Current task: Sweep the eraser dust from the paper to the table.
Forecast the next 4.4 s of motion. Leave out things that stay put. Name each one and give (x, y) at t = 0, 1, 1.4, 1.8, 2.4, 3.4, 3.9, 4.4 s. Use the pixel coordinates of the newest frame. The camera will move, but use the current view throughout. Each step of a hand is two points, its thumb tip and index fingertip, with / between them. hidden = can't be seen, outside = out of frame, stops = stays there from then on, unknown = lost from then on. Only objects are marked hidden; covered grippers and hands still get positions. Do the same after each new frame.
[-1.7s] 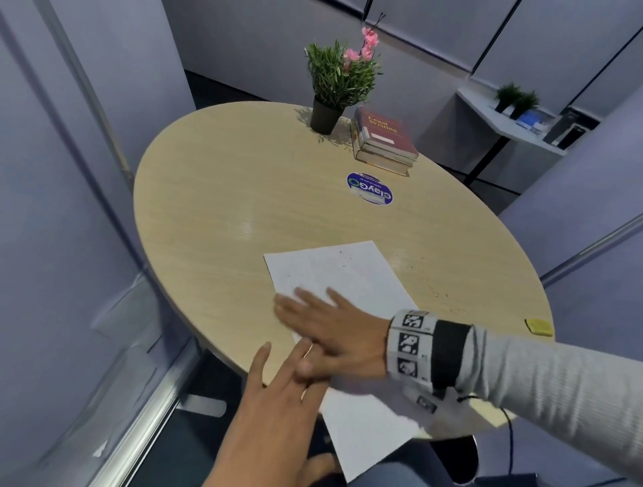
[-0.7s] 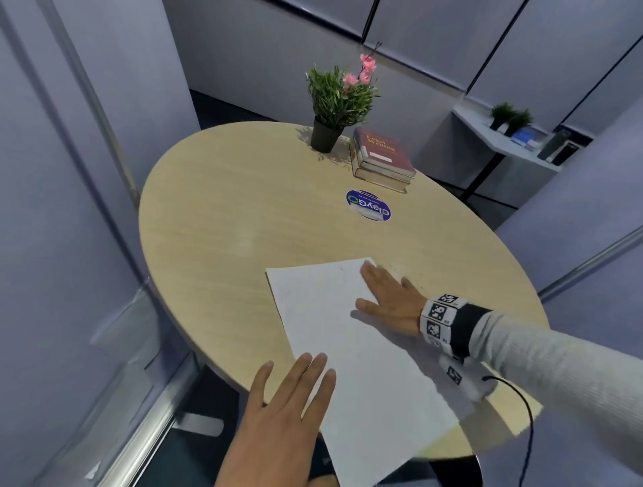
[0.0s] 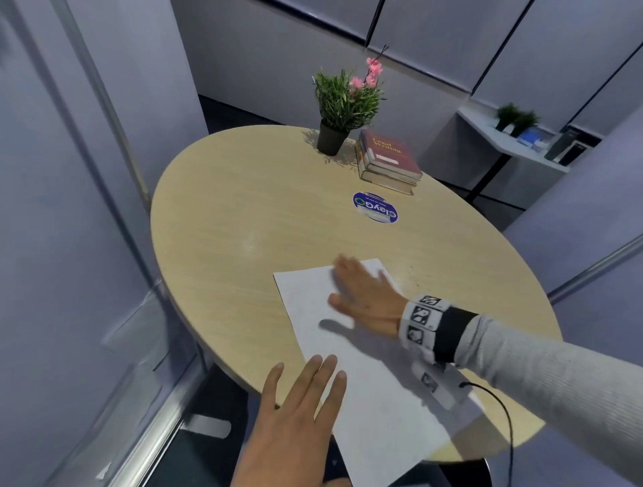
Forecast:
white sheet of paper: (368, 362) (368, 362) (372, 364) (369, 361) (363, 360) hidden hidden (334, 345)
left hand: (336, 457)/(332, 384) outside/(330, 389) (317, 422)/(334, 379) (316, 399)/(328, 374) (336, 444)/(319, 383) unknown
right hand: (323, 299)/(333, 263) (293, 312)/(308, 269) (271, 340)/(270, 287) (286, 303)/(294, 256) (374, 275)/(401, 259) (457, 364)/(445, 310) (482, 385)/(464, 324) (386, 435)/(367, 396)

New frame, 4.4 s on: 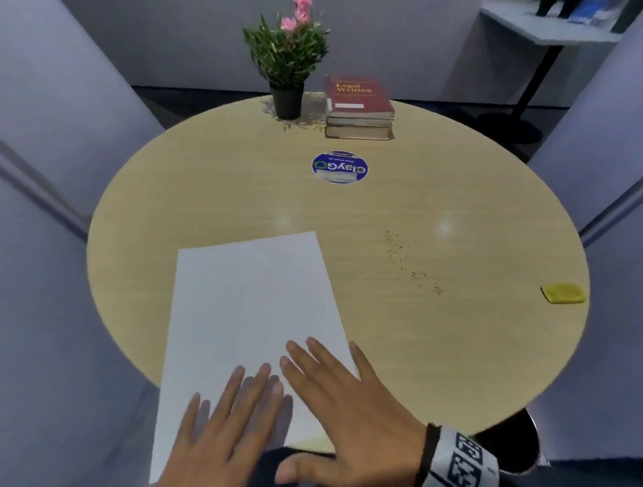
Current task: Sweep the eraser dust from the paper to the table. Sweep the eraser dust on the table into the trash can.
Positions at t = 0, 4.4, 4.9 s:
white sheet of paper: (256, 339) (406, 226) (406, 226)
eraser dust: (407, 263) (415, 272) (419, 277)
left hand: (275, 440)/(276, 406) (442, 300)/(393, 235) unknown

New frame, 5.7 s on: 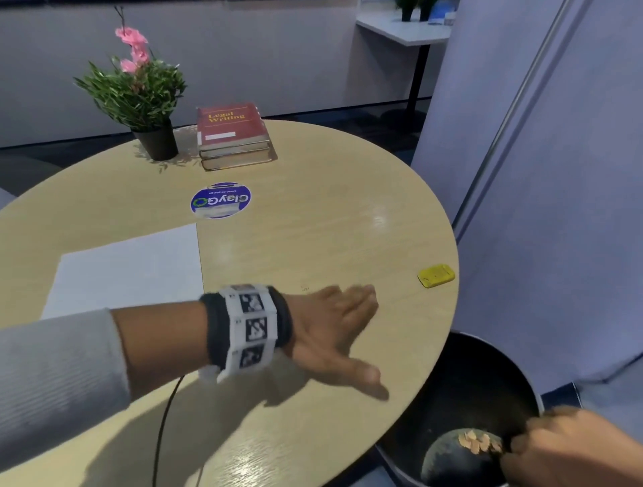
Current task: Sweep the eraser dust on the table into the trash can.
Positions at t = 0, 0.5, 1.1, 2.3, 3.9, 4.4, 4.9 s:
black metal trash can: (464, 417) (459, 421) (468, 423) (457, 435) hidden hidden hidden
eraser dust: (326, 309) (350, 323) (381, 341) stops
left hand: (384, 380)/(373, 294) (390, 384)/(375, 290) outside/(458, 399) outside/(407, 366) (423, 479)/(437, 414) outside/(465, 381) unknown
right hand: (538, 480)/(542, 478) (520, 470)/(542, 479) (540, 470)/outside outside unknown

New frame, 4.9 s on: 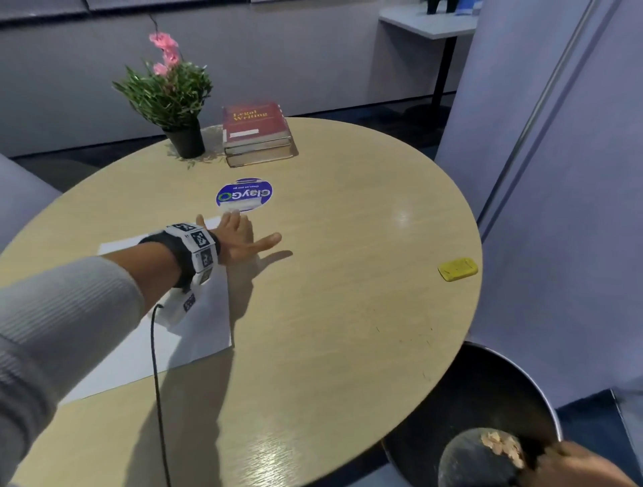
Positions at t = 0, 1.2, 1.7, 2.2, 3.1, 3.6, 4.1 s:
black metal trash can: hidden hidden (464, 430) (487, 426) (484, 419) hidden hidden

